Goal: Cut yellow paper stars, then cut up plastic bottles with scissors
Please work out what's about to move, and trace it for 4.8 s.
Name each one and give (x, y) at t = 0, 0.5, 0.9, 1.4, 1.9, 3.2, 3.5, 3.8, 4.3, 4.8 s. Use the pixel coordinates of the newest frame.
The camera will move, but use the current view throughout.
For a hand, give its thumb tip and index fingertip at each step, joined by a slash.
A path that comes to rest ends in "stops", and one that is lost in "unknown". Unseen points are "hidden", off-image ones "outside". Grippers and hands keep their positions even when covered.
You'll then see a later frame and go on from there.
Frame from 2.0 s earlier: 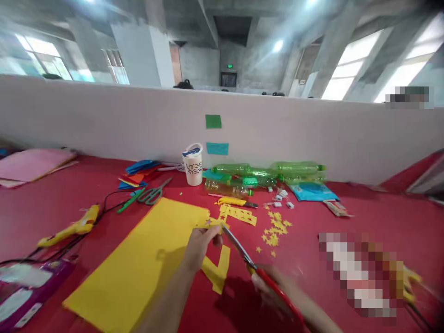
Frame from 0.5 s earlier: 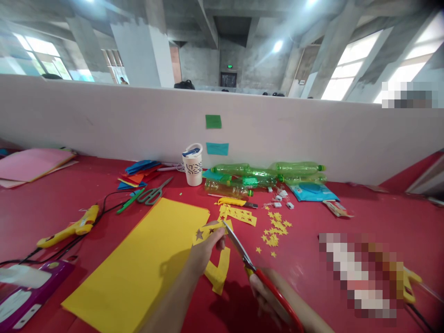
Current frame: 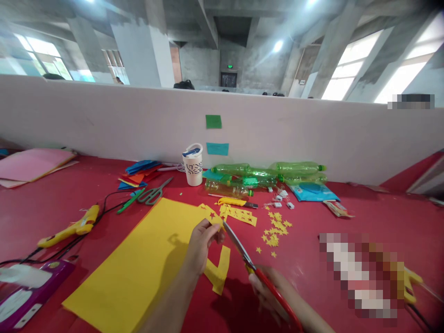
yellow paper strip with star cutouts: (212, 216) (211, 212) (212, 213) (213, 213) (213, 212) (221, 214) (221, 213) (221, 213) (218, 212) (214, 212)
left hand: (219, 224)/(220, 229) (219, 224)/(219, 230) (221, 224)/(221, 229) (221, 224)/(223, 228) (221, 224)/(222, 229) (220, 229)/(216, 236) (220, 229)/(216, 235) (219, 228)/(215, 236) (221, 226)/(221, 237) (222, 226)/(223, 236)

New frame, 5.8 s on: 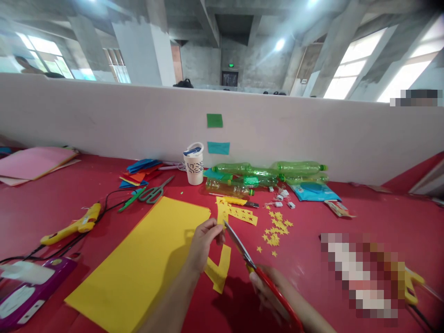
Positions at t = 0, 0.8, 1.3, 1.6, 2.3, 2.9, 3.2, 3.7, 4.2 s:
yellow paper strip with star cutouts: (222, 211) (232, 221) (234, 226) (234, 226) (235, 228) (234, 226) (232, 217) stops

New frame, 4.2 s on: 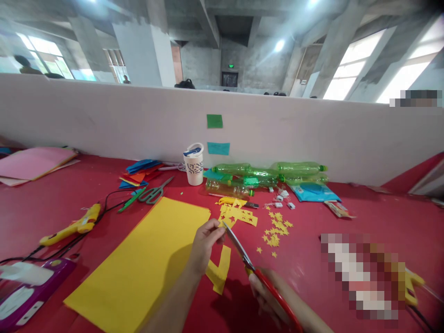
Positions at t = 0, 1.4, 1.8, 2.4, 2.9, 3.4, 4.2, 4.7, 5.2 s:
yellow paper strip with star cutouts: (232, 216) (226, 236) (226, 237) (226, 238) (226, 238) (225, 238) (227, 243) (228, 242) (236, 241)
right hand: (248, 271)/(258, 293) (250, 275)/(260, 292) (250, 275)/(261, 292) (252, 273)/(263, 291) (252, 272)/(263, 291) (252, 275)/(263, 293) (249, 280)/(265, 293) (249, 280)/(265, 293) (252, 275)/(262, 293)

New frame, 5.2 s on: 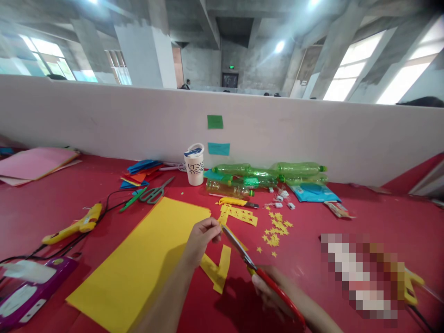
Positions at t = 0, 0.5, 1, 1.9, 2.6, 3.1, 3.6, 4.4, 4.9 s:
red-handled scissors: (255, 268) (255, 268) (254, 268) (276, 244) (300, 234) (288, 235) (286, 238) (274, 245) (259, 255)
yellow paper strip with star cutouts: (236, 240) (237, 232) (237, 229) (260, 260) (282, 240) (240, 225) (229, 215) (226, 212) (226, 212)
plain yellow paper strip: (223, 268) (223, 268) (223, 268) (223, 268) (223, 268) (223, 268) (223, 268) (226, 245) (239, 290)
left hand: (221, 227)/(220, 235) (224, 228)/(223, 236) (224, 227)/(223, 236) (250, 244)/(247, 249) (269, 218)/(273, 218) (245, 220)/(244, 226) (224, 231)/(230, 228) (225, 230)/(227, 219) (251, 275)/(248, 238)
right hand: (251, 274)/(262, 292) (252, 274)/(260, 291) (250, 270)/(262, 289) (263, 251)/(269, 260) (283, 235)/(291, 253) (275, 237)/(279, 251) (273, 240)/(278, 253) (266, 250)/(271, 257) (252, 264)/(257, 270)

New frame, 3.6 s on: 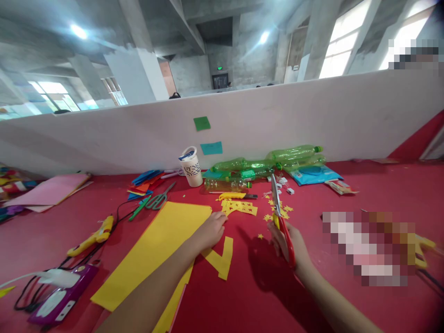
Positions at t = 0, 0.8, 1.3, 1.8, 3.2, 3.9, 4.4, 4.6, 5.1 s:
red-handled scissors: (280, 220) (269, 228) (255, 239) (270, 236) (255, 257) stops
plain yellow paper strip: (226, 258) (223, 234) (237, 272) (246, 252) (220, 241) stops
left hand: (224, 224)/(230, 220) (222, 221)/(224, 211) (249, 258)/(245, 225) (252, 254)/(256, 248) (224, 225)/(226, 233) stops
right hand: (268, 224)/(274, 235) (262, 234)/(268, 240) (248, 248)/(254, 253) (257, 242)/(262, 252) (247, 267)/(262, 275) stops

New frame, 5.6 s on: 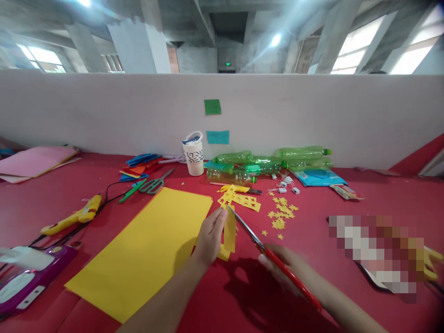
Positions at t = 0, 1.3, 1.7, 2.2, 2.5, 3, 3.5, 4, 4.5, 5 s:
red-handled scissors: (266, 251) (265, 253) (265, 253) (264, 254) (264, 255) (264, 254) (264, 251) (265, 250) (265, 249) (266, 241)
plain yellow paper strip: hidden (228, 236) (227, 237) (237, 235) (241, 235) (241, 234) (232, 234) (221, 222) (221, 221) (221, 214)
right hand: (255, 261)/(274, 270) (262, 257)/(272, 277) (261, 257)/(270, 274) (259, 258)/(270, 277) (259, 259)/(268, 280) (259, 256)/(270, 277) (258, 254)/(271, 274) (258, 254)/(271, 272) (258, 251)/(272, 270) (263, 247)/(269, 269)

